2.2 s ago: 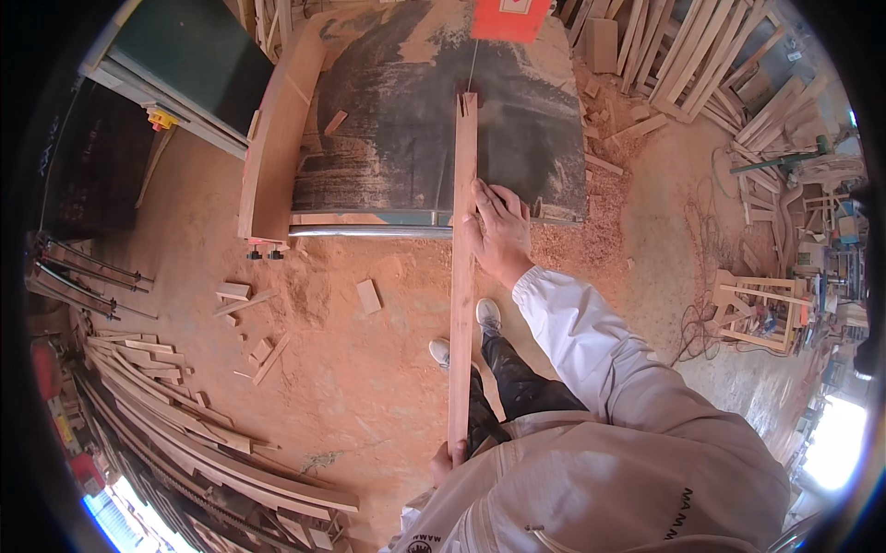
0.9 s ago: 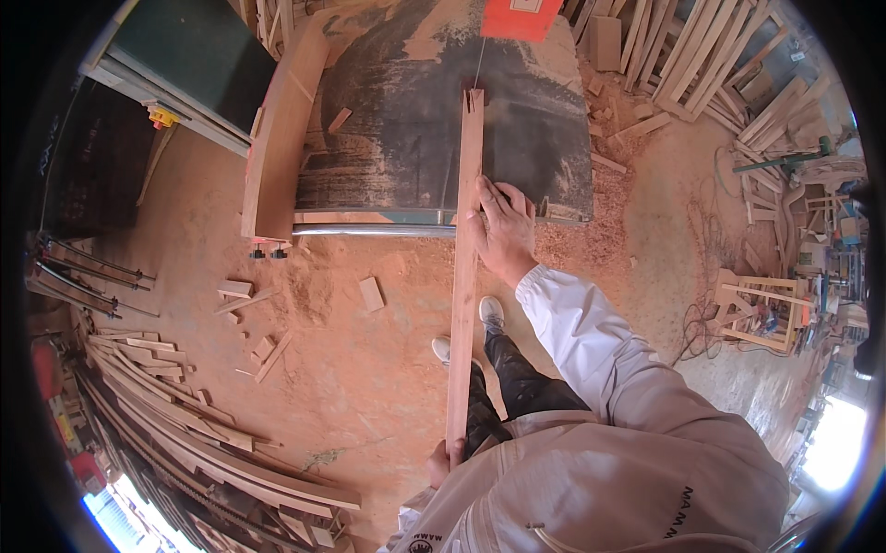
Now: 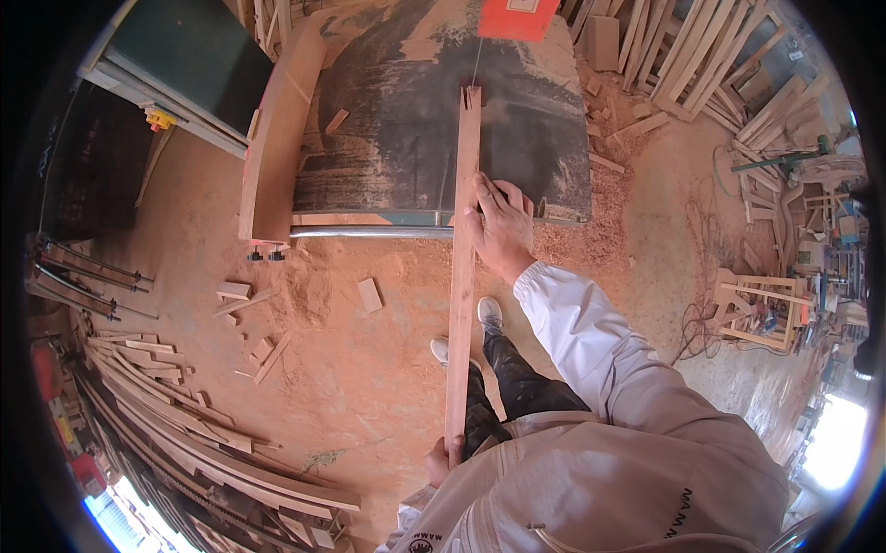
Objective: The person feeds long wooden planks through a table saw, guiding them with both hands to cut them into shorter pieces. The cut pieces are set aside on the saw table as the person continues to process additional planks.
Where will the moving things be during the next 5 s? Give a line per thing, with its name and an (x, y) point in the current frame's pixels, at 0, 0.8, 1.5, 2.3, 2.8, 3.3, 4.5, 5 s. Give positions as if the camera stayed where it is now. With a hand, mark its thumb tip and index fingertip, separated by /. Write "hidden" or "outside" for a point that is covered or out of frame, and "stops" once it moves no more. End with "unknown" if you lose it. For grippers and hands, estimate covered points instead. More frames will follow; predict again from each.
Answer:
long wooden plank with notched end: (462, 265) (462, 259) (453, 301) (425, 350) (417, 334) (433, 340) (458, 289) (457, 284)
left hand: (455, 437)/(456, 443) (453, 430)/(455, 440) (443, 458)/(443, 464) (414, 482)/(414, 485) (400, 466)/(398, 466) (428, 480)/(430, 486) (452, 448)/(451, 458) (452, 446)/(453, 457)
right hand: (470, 209)/(479, 173) (470, 201)/(479, 166) (462, 252)/(474, 212) (432, 298)/(435, 307) (430, 292)/(445, 260) (441, 325)/(453, 284) (467, 227)/(478, 189) (466, 222)/(477, 186)

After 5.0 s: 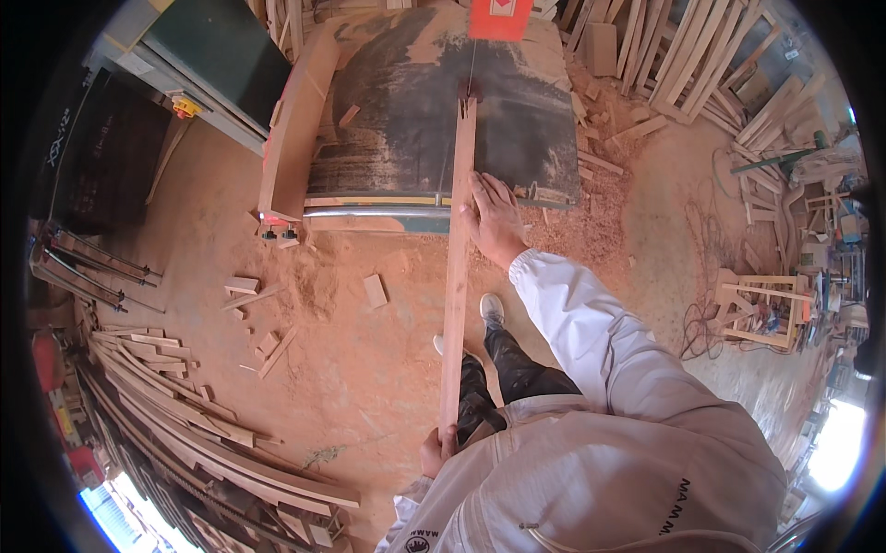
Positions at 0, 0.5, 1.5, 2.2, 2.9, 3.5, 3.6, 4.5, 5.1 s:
long wooden plank with notched end: (457, 264) (453, 262) (452, 258) (461, 252) (462, 247) (463, 243) (463, 242) (463, 236) (455, 261)
left hand: (450, 427)/(451, 440) (441, 424)/(445, 439) (439, 418)/(444, 437) (456, 414)/(459, 428) (457, 408)/(461, 424) (458, 402)/(462, 422) (458, 401)/(462, 421) (457, 397)/(464, 413) (447, 422)/(451, 437)
right hand: (465, 206)/(475, 173) (461, 205)/(473, 170) (461, 199)/(471, 168) (467, 194)/(476, 164) (469, 188)/(477, 160) (469, 183)/(477, 156) (469, 183)/(477, 155) (469, 177)/(476, 149) (463, 207)/(473, 177)

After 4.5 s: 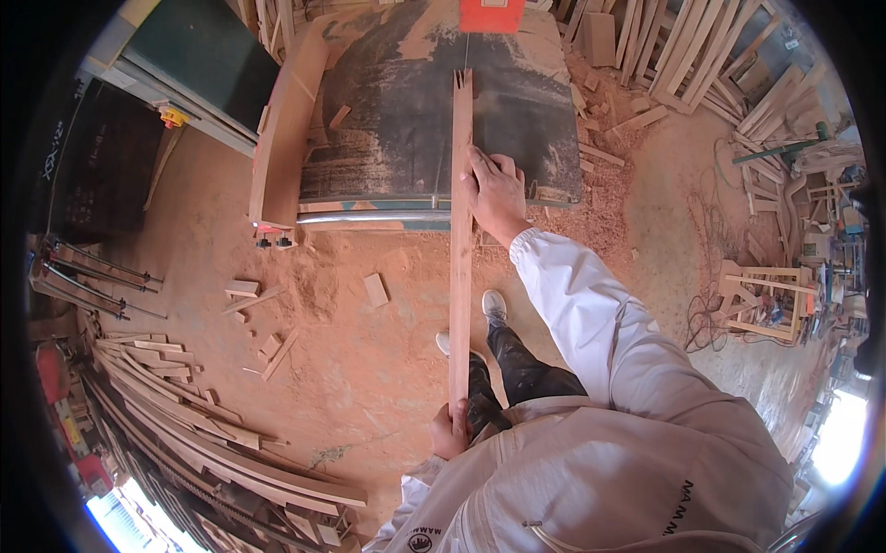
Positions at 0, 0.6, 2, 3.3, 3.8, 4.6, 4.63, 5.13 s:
long wooden plank with notched end: (461, 238) (453, 264) (451, 257) (444, 256) (445, 254) (445, 246) stops
left hand: (459, 401)/(466, 416) (450, 426)/(454, 440) (444, 419)/(449, 435) (432, 418)/(435, 434) (434, 417)/(437, 432) (434, 408)/(437, 427) (434, 408)/(437, 427) (435, 401)/(440, 419)
right hand: (466, 177)/(473, 147) (460, 208)/(470, 176) (458, 200)/(468, 170) (453, 199)/(463, 168) (454, 197)/(465, 167) (454, 186)/(464, 157) (454, 186)/(464, 156) (454, 178)/(464, 150)

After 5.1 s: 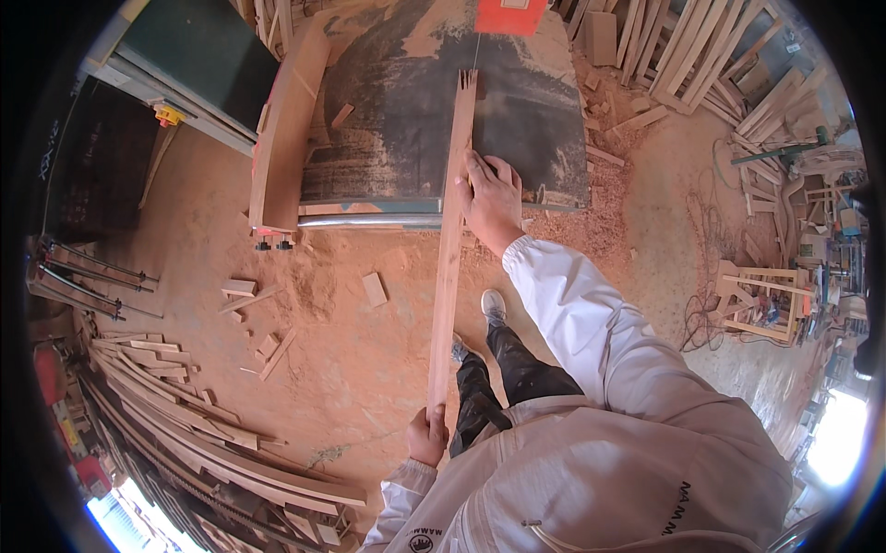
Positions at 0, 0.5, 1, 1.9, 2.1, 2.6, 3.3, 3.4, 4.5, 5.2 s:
long wooden plank with notched end: (450, 242) (450, 239) (453, 270) (471, 268) (469, 268) (472, 265) stops
left hand: (439, 404)/(443, 422) (440, 401)/(444, 418) (444, 429)/(445, 445) (482, 429)/(480, 435) (480, 428)/(479, 436) (484, 426)/(486, 439) (486, 425)/(487, 438) stops
right hand: (459, 180)/(470, 152) (460, 177)/(470, 149) (461, 214)/(471, 181) (475, 211)/(481, 178) stops

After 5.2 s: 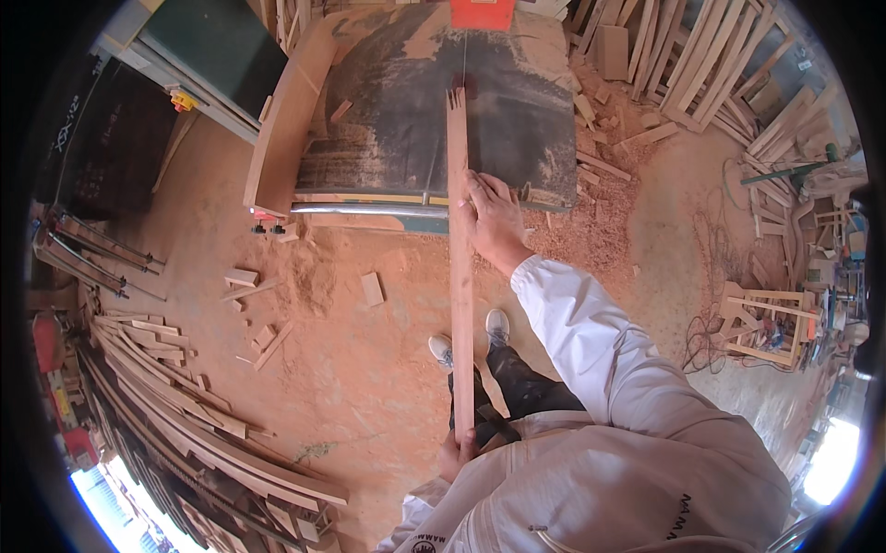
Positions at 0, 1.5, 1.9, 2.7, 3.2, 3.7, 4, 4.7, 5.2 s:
long wooden plank with notched end: (461, 263) (444, 261) (452, 260) (454, 257) (455, 254) (454, 253) (454, 249) (454, 240) (450, 258)
left hand: (469, 430)/(469, 443) (437, 428)/(438, 443) (449, 427)/(450, 440) (455, 424)/(455, 439) (453, 422)/(456, 439) (452, 420)/(457, 431) (453, 418)/(456, 430) (451, 410)/(455, 425) (445, 421)/(449, 435)
right hand: (463, 203)/(470, 173) (453, 201)/(462, 171) (458, 199)/(468, 170) (460, 197)/(468, 168) (461, 194)/(469, 165) (460, 192)/(467, 163) (461, 190)/(468, 162) (461, 180)/(466, 153) (457, 197)/(466, 167)

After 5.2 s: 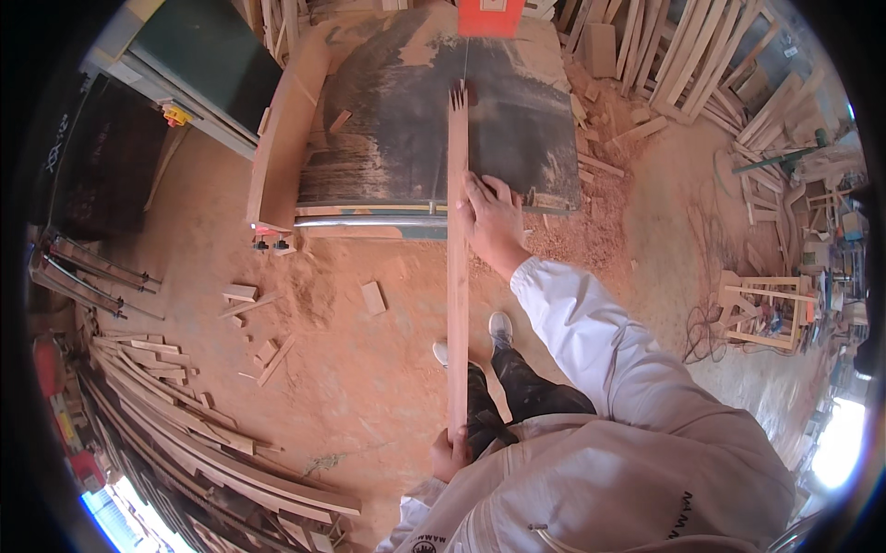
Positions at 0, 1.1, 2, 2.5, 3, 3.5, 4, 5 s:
long wooden plank with notched end: (457, 265) (396, 251) (364, 290) (351, 355) (302, 290) (349, 320) (395, 306) (441, 271)
left hand: (460, 427)/(464, 441) (385, 415)/(380, 437) (343, 441)/(340, 462) (362, 484)/(366, 501) (330, 468)/(334, 481) (366, 464)/(371, 469) (403, 458)/(409, 470) (435, 429)/(437, 448)
right hand: (462, 204)/(469, 174) (390, 225)/(399, 228) (361, 246)/(371, 250) (349, 372)/(365, 363) (402, 437)/(404, 420) (441, 405)/(442, 396) (412, 312)/(426, 289) (448, 216)/(464, 182)

